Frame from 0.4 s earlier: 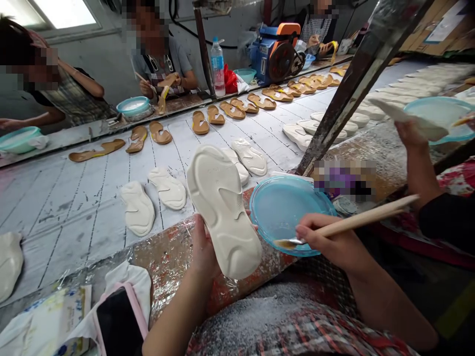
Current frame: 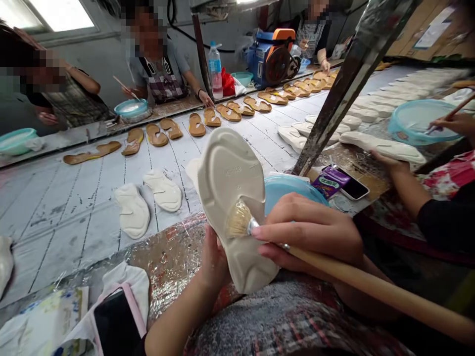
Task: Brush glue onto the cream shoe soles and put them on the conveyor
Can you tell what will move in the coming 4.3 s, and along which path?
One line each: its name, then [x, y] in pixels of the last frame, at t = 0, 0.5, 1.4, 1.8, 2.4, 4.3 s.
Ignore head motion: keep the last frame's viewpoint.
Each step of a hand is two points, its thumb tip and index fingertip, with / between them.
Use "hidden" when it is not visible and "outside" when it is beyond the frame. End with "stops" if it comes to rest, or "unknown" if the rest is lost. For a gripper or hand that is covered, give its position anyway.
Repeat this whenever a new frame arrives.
wooden-handled glue brush: [349, 277] [348, 296] [354, 331] [360, 263] [361, 286] [330, 319]
cream shoe sole: [236, 206] [216, 209] [210, 213] [227, 219] hidden hidden
left hand: [211, 218]/[239, 214] [185, 213]/[240, 206] [190, 199]/[234, 191] [208, 204]/[233, 196] unknown
right hand: [255, 242]/[251, 236] [268, 265]/[269, 265] [263, 297]/[265, 291] [284, 249]/[283, 239] [272, 238]/[271, 232] [255, 263]/[257, 265]

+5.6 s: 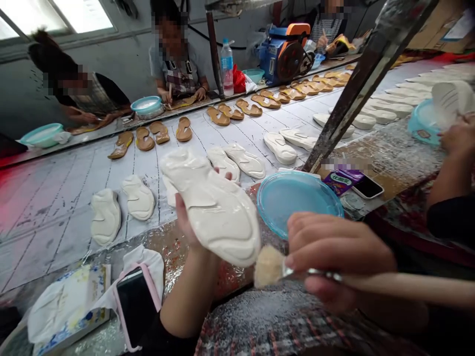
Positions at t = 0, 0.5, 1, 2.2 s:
wooden-handled glue brush: [364, 283] [311, 220] [338, 208] [361, 287]
cream shoe sole: [212, 206] [83, 229] [37, 248] [37, 248]
cream shoe sole: [169, 189] [169, 189] [168, 188] [254, 185]
left hand: [181, 189]/[219, 170] [62, 236]/[86, 216] [169, 184]/[170, 187] [210, 201]/[259, 196]
right hand: [288, 264]/[279, 264] [284, 218]/[283, 221] [291, 208]/[298, 215] [275, 243]/[279, 246]

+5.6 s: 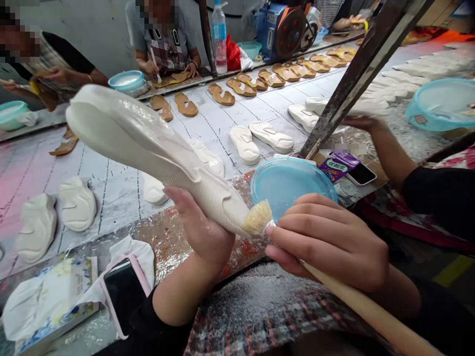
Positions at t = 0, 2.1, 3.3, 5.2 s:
wooden-handled glue brush: [338, 289] [323, 196] [369, 273] [324, 190]
cream shoe sole: [163, 156] [40, 221] stops
cream shoe sole: [154, 188] hidden [224, 179] hidden
right hand: [264, 244]/[269, 244] [284, 197]/[294, 211] [282, 254]/[286, 256] [287, 196]/[299, 209]

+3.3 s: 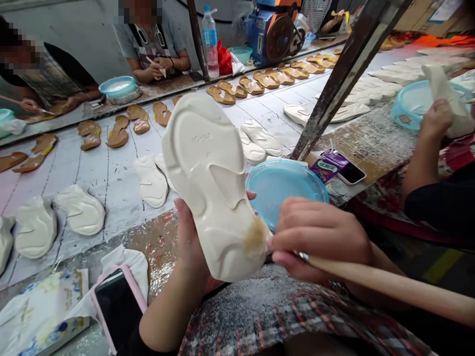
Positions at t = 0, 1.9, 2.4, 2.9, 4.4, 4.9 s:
wooden-handled glue brush: [356, 274] [316, 191] [362, 243] [340, 310] [321, 302] [318, 218]
cream shoe sole: [212, 186] hidden [226, 197] hidden [179, 224] [55, 220]
right hand: [273, 257]/[278, 260] [281, 198]/[293, 211] [301, 238]/[286, 227] [258, 261]/[265, 254] [235, 263]/[245, 266] [273, 215]/[274, 220]

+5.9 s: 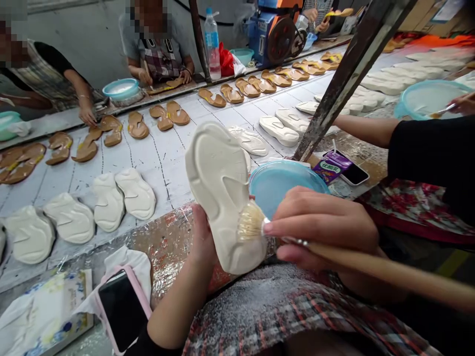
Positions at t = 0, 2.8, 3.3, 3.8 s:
wooden-handled glue brush: [353, 265] [307, 196] [339, 297] [334, 300]
cream shoe sole: [225, 198] [133, 223] [211, 200] [142, 168]
left hand: [191, 202]/[236, 191] [167, 191]/[178, 172] [169, 183]/[219, 157] [161, 192]/[142, 171]
right hand: [283, 252]/[271, 239] [276, 205]/[292, 219] [270, 269]/[260, 247] [263, 252]/[265, 248]

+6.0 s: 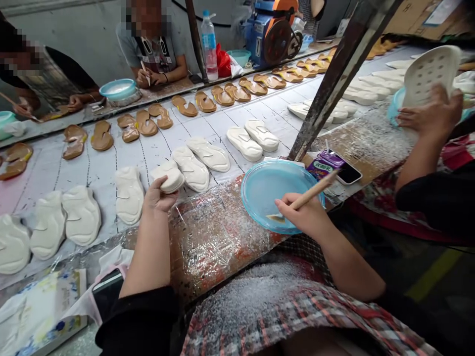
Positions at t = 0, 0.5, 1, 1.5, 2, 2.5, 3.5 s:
wooden-handled glue brush: [306, 197] [351, 239] [353, 277] [358, 262] [353, 314] [360, 247] [310, 194]
cream shoe sole: [168, 176] [204, 186] [213, 178] [208, 181] [208, 175] [238, 201] [163, 223]
left hand: [165, 174]/[166, 170] [177, 194]/[224, 183] [177, 198]/[247, 189] [168, 180]/[226, 171] [175, 174]/[220, 164] [214, 204]/[255, 189] [142, 184]/[179, 164]
right hand: [274, 202]/[286, 215] [281, 238]/[271, 229] [266, 245]/[268, 249] [295, 262]/[287, 260] [275, 289]/[268, 275] [283, 226]/[281, 206] [276, 199]/[288, 214]

